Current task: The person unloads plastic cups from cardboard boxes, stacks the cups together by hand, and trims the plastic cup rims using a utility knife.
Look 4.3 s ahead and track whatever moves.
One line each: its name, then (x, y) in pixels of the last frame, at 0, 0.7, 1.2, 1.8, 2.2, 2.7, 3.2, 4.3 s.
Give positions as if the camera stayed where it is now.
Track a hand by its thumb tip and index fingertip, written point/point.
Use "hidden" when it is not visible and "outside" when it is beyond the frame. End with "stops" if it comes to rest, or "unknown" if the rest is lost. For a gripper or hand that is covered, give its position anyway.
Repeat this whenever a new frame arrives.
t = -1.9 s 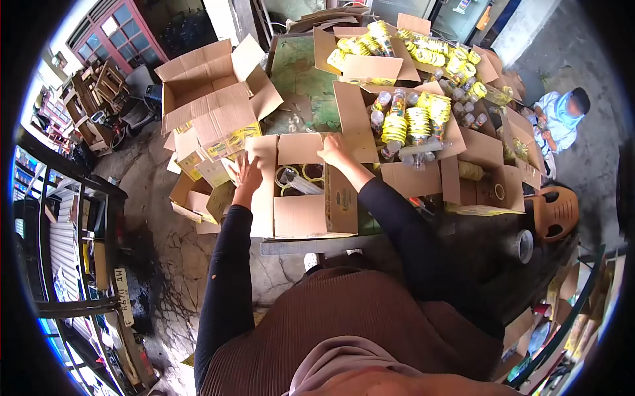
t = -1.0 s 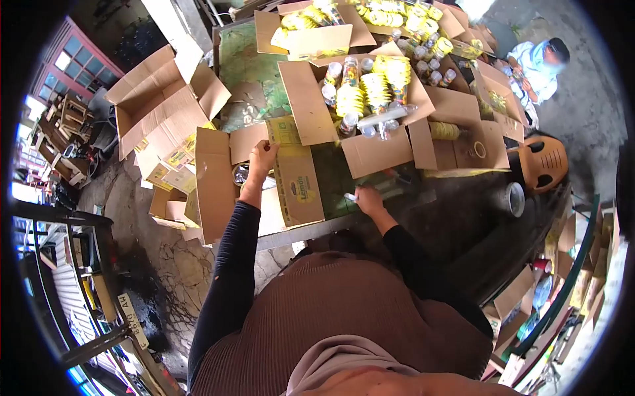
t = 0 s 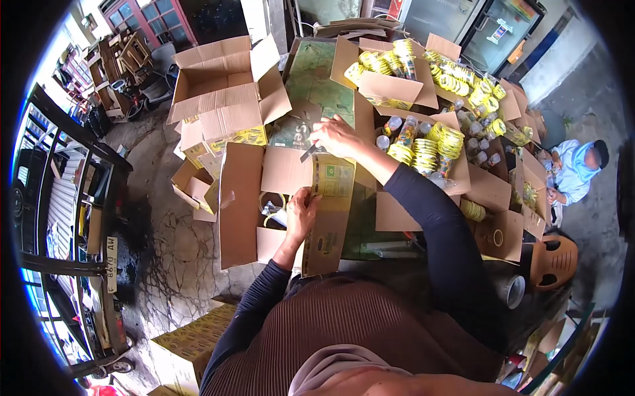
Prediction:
cardboard box of cups: (286, 208) (285, 203) (292, 195) (293, 200) (303, 211) (298, 208) stops
utility knife: (310, 151) (362, 140) (377, 229) hidden hidden hidden hidden hidden
clear packet of straws: (278, 216) (278, 216) (278, 216) (278, 216) (278, 216) (281, 217) (379, 226) (379, 253)
clear yellow-rimmed plastic cup: hidden hidden hidden hidden (327, 204) (327, 204) (327, 204) (307, 212)
left hand: (318, 194)/(313, 190) (331, 186)/(326, 176) (329, 210)/(328, 197) (289, 242)/(285, 231) (283, 284)/(285, 271) (285, 275)/(288, 267) (287, 252)/(289, 244) (280, 211)/(279, 203)
right hand: (318, 137)/(317, 140) (373, 144)/(373, 141) (382, 232)/(387, 227) (316, 232)/(316, 225) (352, 222)/(360, 208) (319, 217)/(319, 210) (391, 240)/(399, 231) (304, 231)/(300, 218)

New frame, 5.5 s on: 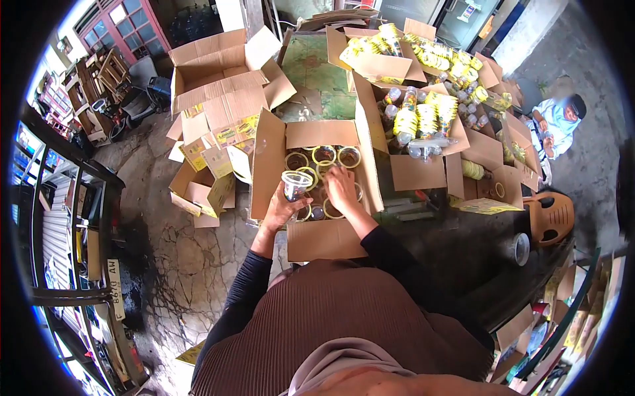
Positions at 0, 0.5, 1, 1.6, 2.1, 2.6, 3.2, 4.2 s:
stack of yellow-rimmed plastic cups: (295, 185) (280, 191) (285, 196) (266, 190) (265, 195) (286, 197) (299, 191) (270, 199)
clear yellow-rimmed plastic cup: (307, 177) (314, 160) (315, 164) hidden hidden hidden hidden hidden
clear yellow-rimmed plastic cup: (353, 191) (353, 191) (353, 191) (353, 191) (336, 175) hidden hidden hidden
clear yellow-rimmed plastic cup: (333, 208) (333, 208) (333, 208) (333, 208) (333, 208) (340, 188) hidden hidden
left hand: (311, 197)/(297, 179) (297, 201)/(282, 187) (298, 207)/(284, 190) (282, 203)/(272, 192) (282, 209)/(271, 197) (300, 213)/(286, 196) (308, 212)/(296, 192) (286, 216)/(273, 205)
right hand: (325, 181)/(327, 176) (318, 170)/(316, 165) (320, 165)/(321, 159) (309, 194)/(301, 190) (346, 184)/(340, 179) (341, 197)/(343, 192) (336, 160)/(332, 161) (291, 157)/(298, 151)

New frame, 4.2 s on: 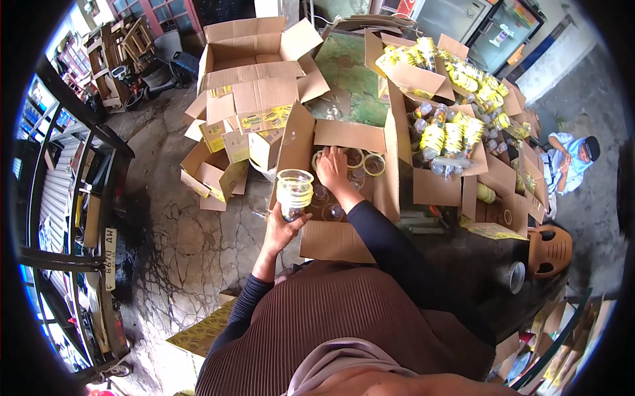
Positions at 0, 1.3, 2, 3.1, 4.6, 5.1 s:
stack of yellow-rimmed plastic cups: (294, 194) (314, 196) (312, 200) (317, 197) (303, 210) (301, 211)
clear yellow-rimmed plastic cup: hidden hidden hidden hidden (368, 144) (359, 124)
left hand: (309, 213)/(295, 201) (321, 216)/(310, 194) (321, 221)/(308, 199) (326, 218)/(312, 195) (307, 235)/(296, 215) (307, 236)/(294, 216)
right hand: (318, 154)/(325, 149) (338, 153)/(340, 148) (374, 160)/(375, 158) (381, 158)/(386, 158) (364, 144)/(369, 139) (353, 136)/(353, 125)

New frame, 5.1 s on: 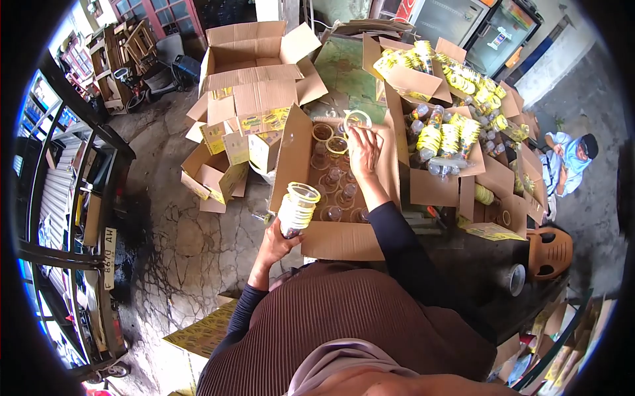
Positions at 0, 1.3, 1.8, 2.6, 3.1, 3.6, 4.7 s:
stack of yellow-rimmed plastic cups: (298, 209) (307, 212) (326, 208) (304, 201) (288, 195) (298, 181) (321, 193)
clear yellow-rimmed plastic cup: (337, 145) (344, 146) (352, 174) hidden hidden hidden hidden
clear printed plastic cup: hidden hidden hidden hidden (336, 189) (332, 209) hidden
left hand: (304, 234)/(292, 214) (312, 239)/(298, 217) (326, 233)/(315, 205) (305, 227)/(298, 205) (304, 226)/(300, 211) (314, 216)/(312, 199) (319, 218)/(317, 192)
right hand: (349, 136)/(349, 125) (342, 151)/(339, 144) (360, 180)/(357, 165) (330, 169)/(332, 169) (355, 194)/(353, 184) (345, 202)/(347, 187) (377, 183)/(371, 167)

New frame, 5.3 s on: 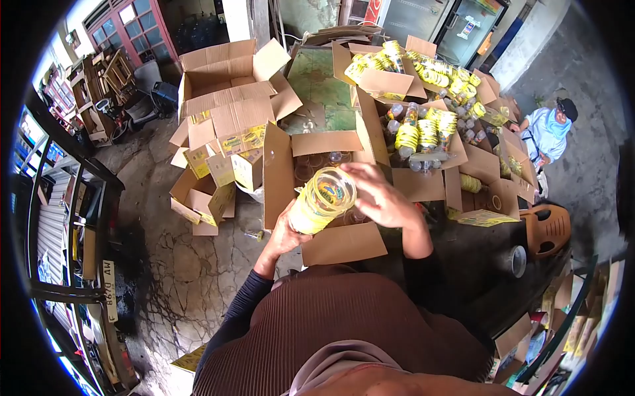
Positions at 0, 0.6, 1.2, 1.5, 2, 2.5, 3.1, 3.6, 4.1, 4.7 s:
stack of yellow-rimmed plastic cups: (319, 202) (281, 204) (289, 210) (314, 212) (300, 209) (294, 207) (310, 208) (301, 208) (286, 200) (305, 202)
clear printed plastic cup: hidden hidden (335, 159) (341, 158) (316, 184) (306, 179) hidden hidden hidden hidden
clear printed plastic cup: hidden hidden (358, 216) (358, 216) (358, 216) (341, 176) (327, 175) hidden hidden hidden
clear printed plastic cup: hidden hidden hidden hidden hidden hidden hidden hidden (319, 176) (331, 149)
left hand: (313, 230)/(311, 204) (299, 231)/(293, 219) (300, 240)/(292, 222) (314, 235)/(304, 213) (308, 230)/(302, 211) (304, 231)/(297, 211) (309, 232)/(304, 212) (302, 239)/(297, 219) (300, 233)/(295, 222) (308, 229)/(301, 211)
right hand: (358, 199)/(343, 169) (307, 159)/(299, 145) (348, 174)/(353, 160) (349, 181)/(348, 164) (346, 187)/(344, 177) (350, 183)/(350, 170) (350, 197)/(346, 156) (309, 166)/(292, 148) (329, 173)/(325, 165) (331, 175)/(331, 165)

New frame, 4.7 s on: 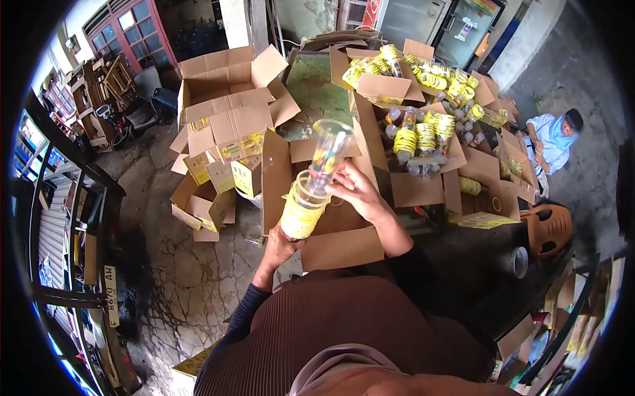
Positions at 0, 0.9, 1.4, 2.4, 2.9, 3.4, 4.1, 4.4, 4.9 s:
stack of yellow-rimmed plastic cups: (304, 208) (316, 208) (307, 215) (313, 217) (321, 213) (297, 221) (305, 221) (314, 231) (311, 228)
clear printed plastic cup: hidden hidden hidden hidden hidden (332, 167) (326, 179) hidden hidden
left hand: (307, 235)/(300, 217) (306, 239)/(299, 213) (304, 247)/(299, 224) (310, 242)/(302, 218) (310, 241)/(307, 219) (298, 251)/(290, 231) (303, 253)/(293, 237) (312, 254)/(304, 230) (311, 250)/(305, 227)
right hand: (328, 182)/(327, 172) (335, 148)/(322, 108) (322, 165)/(322, 155) (334, 203)/(330, 177) (342, 186)/(327, 159) (324, 165)/(335, 159) (327, 185)/(317, 169) (338, 214)/(311, 202) (321, 230)/(295, 182)

